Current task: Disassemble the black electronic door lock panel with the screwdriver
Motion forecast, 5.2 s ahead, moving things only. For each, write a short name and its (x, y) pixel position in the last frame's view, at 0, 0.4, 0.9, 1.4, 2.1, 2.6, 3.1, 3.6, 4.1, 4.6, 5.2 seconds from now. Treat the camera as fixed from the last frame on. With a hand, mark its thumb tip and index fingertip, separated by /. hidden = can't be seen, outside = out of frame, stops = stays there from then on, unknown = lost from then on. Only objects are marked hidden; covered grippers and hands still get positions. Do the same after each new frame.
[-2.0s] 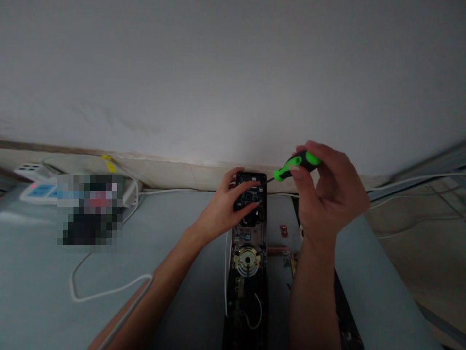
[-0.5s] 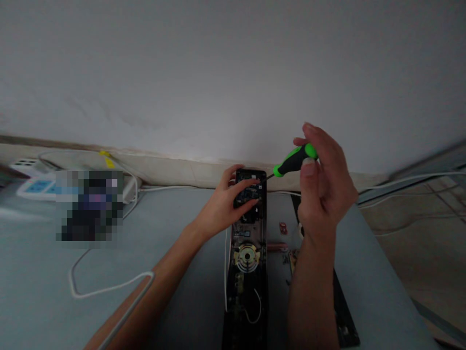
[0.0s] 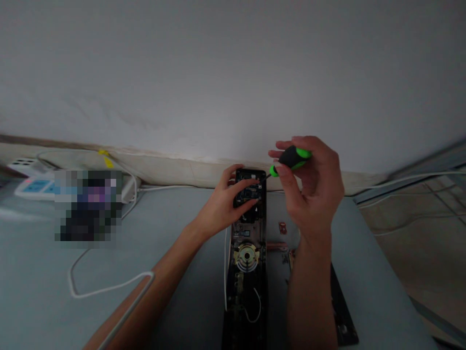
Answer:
green and black screwdriver: (287, 161) (289, 165) (329, 182) (320, 247) (348, 256) (350, 259) (321, 242) (325, 222) (298, 178) stops
tiny screw: hidden hidden hidden hidden hidden hidden hidden (255, 223) (240, 199) stops
left hand: (254, 200)/(259, 183) (255, 200)/(259, 184) (256, 198)/(258, 178) (287, 253)/(287, 253) (279, 262)/(279, 265) (279, 262)/(281, 264) (281, 262)/(293, 260) (250, 228)/(259, 223) (237, 208)/(243, 199) (237, 202)/(240, 201) (238, 203)/(241, 202)
right hand: (279, 168)/(291, 141) (278, 172)/(297, 146) (320, 184)/(369, 163) (309, 245)/(311, 232) (335, 252)/(336, 240) (339, 256)/(339, 242) (309, 242)/(311, 227) (316, 208)/(327, 188) (305, 164)/(327, 153) (300, 165)/(325, 149) (299, 166)/(330, 151)

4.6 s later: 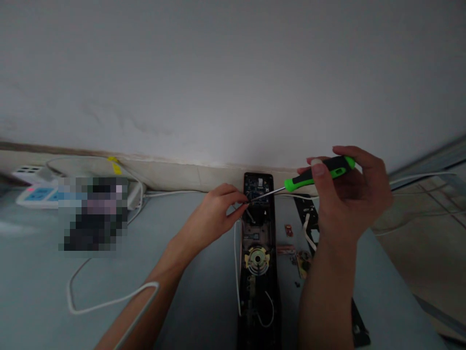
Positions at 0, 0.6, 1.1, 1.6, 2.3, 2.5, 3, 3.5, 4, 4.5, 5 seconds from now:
green and black screwdriver: (307, 177) (309, 178) (308, 178) (304, 167) (297, 166) (290, 167) (275, 170) (274, 177) (280, 175) (280, 182) (278, 183)
left hand: (247, 204)/(249, 203) (249, 205)/(251, 204) (249, 208)/(252, 205) (250, 204)/(254, 197) (244, 205)/(251, 186) (244, 206)/(251, 189) (245, 210)/(253, 187) (248, 211)/(252, 190) (244, 215)/(256, 188) stops
right hand: (313, 165)/(336, 151) (312, 166)/(342, 152) (312, 164)/(334, 151) (291, 176)/(343, 129) (283, 177)/(323, 138) (276, 181)/(309, 142) (262, 186)/(282, 151) (258, 189)/(279, 154) (274, 183)/(287, 152) (274, 187)/(284, 159) (288, 182)/(283, 161)

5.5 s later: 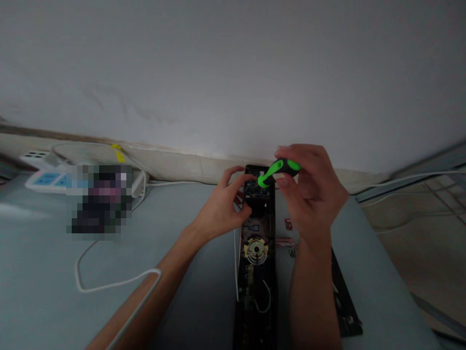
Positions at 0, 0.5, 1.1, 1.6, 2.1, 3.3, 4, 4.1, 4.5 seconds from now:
green and black screwdriver: (275, 172) (271, 173) (275, 167) (280, 170) (286, 176) (271, 164) (270, 166) (275, 174) (276, 176)
right hand: (278, 175)/(281, 150) (266, 179)/(272, 151) (269, 178)/(279, 143) (265, 177)/(279, 154) (274, 177)/(281, 163) (261, 178)/(273, 141) (267, 179)/(275, 143) (263, 179)/(274, 151) (273, 179)/(284, 156)

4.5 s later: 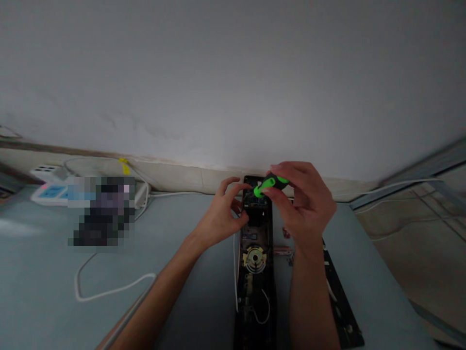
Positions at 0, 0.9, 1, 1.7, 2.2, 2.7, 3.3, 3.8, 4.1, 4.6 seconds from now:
green and black screwdriver: (269, 185) (270, 185) (267, 179) (268, 183) (261, 187) (264, 187) (295, 186) (300, 194) (303, 196) (326, 213)
left hand: (241, 214)/(251, 190) (242, 211)/(252, 189) (242, 211)/(252, 188) (242, 211)/(252, 188) (243, 211)/(251, 189) (243, 210)/(251, 188) (242, 208)/(253, 188) (245, 205)/(255, 189) (244, 206)/(253, 189) (266, 217)/(276, 209)
right hand: (266, 187)/(274, 168) (260, 188)/(267, 166) (268, 185)/(268, 158) (266, 188)/(270, 169) (257, 194)/(257, 173) (256, 196)/(260, 178) (287, 185)/(311, 161) (291, 188)/(305, 167) (294, 188)/(307, 169) (309, 201)/(315, 178)

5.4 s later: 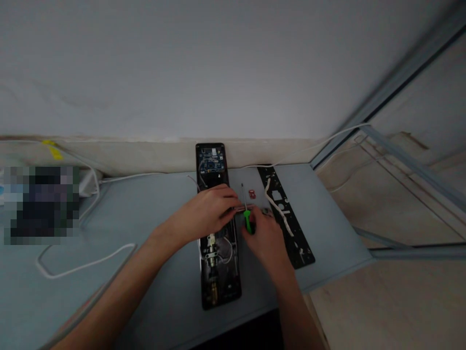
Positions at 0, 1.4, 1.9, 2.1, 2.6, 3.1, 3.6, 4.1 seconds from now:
green and black screwdriver: (248, 218) (245, 227) stops
small red part: (252, 193) (247, 176) (211, 184) (210, 184) (212, 183) (214, 182) (214, 182) hidden
black plastic bracket: (276, 243) (276, 243) (276, 243) (276, 243) (276, 243) (276, 243) (280, 237) (269, 215)
left hand: (236, 210)/(241, 212) (218, 192)/(226, 190) (193, 179)/(204, 175) (194, 180)/(204, 174) (217, 189)/(225, 187) (264, 236)/(268, 235) (265, 239)/(268, 239) (248, 209)/(253, 205)
right hand: (247, 226)/(248, 218) (243, 177)/(245, 177) (210, 186)/(210, 184) (210, 186)/(211, 184) (233, 183)/(231, 182) (275, 226)/(275, 222) (278, 239)/(277, 230) (262, 220)/(264, 210)

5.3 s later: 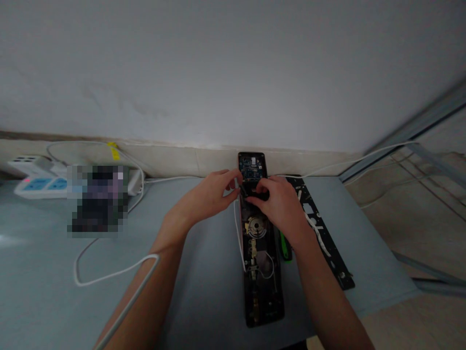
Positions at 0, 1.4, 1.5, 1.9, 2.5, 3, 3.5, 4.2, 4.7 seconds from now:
black plastic bracket: (258, 194) (247, 185) (247, 187) (245, 186) (245, 187) (246, 188) (248, 188) (260, 187) (255, 189)
left hand: (237, 191)/(242, 188) (234, 208)/(239, 189) (233, 205)/(238, 186) (228, 192)/(227, 180) (229, 196)/(229, 186) (230, 192)/(232, 183) (225, 194)/(223, 182) (243, 190)/(235, 185) (244, 190)/(238, 184)
right hand: (250, 199)/(256, 195) (238, 191)/(245, 187) (238, 190)/(245, 186) (238, 187)/(242, 185) (238, 191)/(242, 186) (238, 191)/(242, 187) (244, 189)/(240, 188) (260, 193)/(256, 186) (256, 192)/(244, 194)

